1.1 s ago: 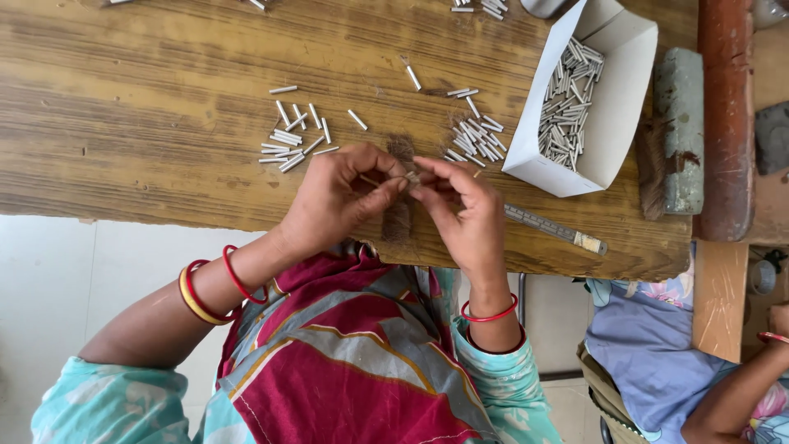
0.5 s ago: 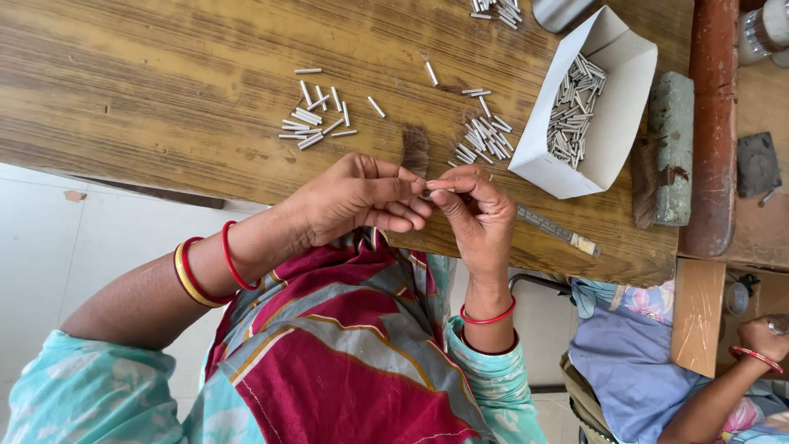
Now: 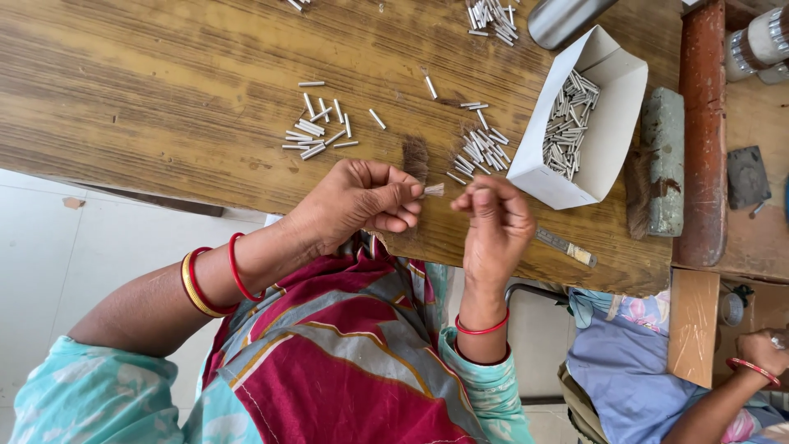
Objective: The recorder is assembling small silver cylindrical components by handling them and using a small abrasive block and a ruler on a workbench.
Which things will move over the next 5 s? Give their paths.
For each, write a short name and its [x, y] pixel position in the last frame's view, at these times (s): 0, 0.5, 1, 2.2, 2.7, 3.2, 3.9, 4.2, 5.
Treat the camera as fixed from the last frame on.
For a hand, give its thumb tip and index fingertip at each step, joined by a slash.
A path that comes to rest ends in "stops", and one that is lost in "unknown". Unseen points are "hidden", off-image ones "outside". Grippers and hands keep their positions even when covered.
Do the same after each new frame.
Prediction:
small silver tube: [434, 193] [436, 189] [440, 185] [438, 192] [439, 191] [437, 191] [438, 187] [431, 195] [459, 173]
left hand: [406, 188]/[415, 194] [396, 162]/[399, 155] [386, 141]/[390, 122] [423, 200]/[446, 156] [415, 204]/[448, 150] [410, 204]/[445, 153] [414, 207]/[445, 154] [406, 195]/[428, 145] [426, 196]/[445, 167]
right hand: [489, 191]/[488, 186] [436, 189]/[435, 187] [430, 188]/[429, 182] [457, 191]/[453, 194] [452, 189]/[450, 185] [439, 191]/[440, 183] [447, 189]/[444, 174] [439, 193]/[433, 184] [455, 185]/[479, 175]

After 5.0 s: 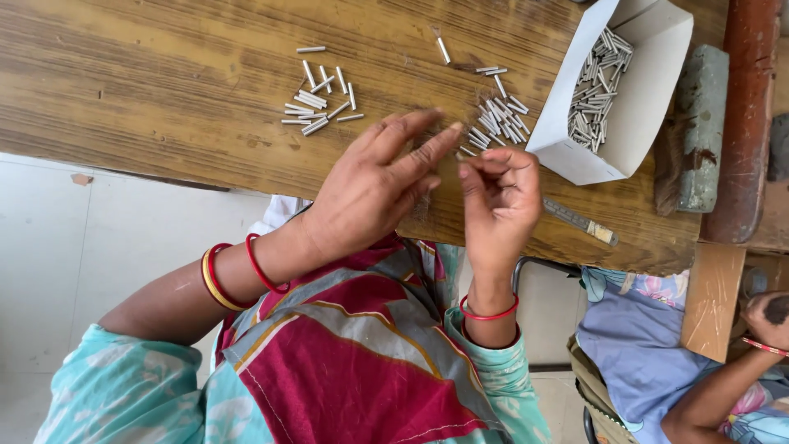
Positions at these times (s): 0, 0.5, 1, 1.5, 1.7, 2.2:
left hand: [431, 180]/[452, 147] [372, 163]/[396, 107] [341, 151]/[380, 90] [404, 189]/[417, 172] [397, 191]/[409, 182] [409, 198]/[420, 174]
right hand: [463, 166]/[489, 156] [523, 175]/[488, 111] [544, 185]/[503, 114] [428, 186]/[429, 164] [422, 190]/[427, 168] [424, 192]/[427, 176]

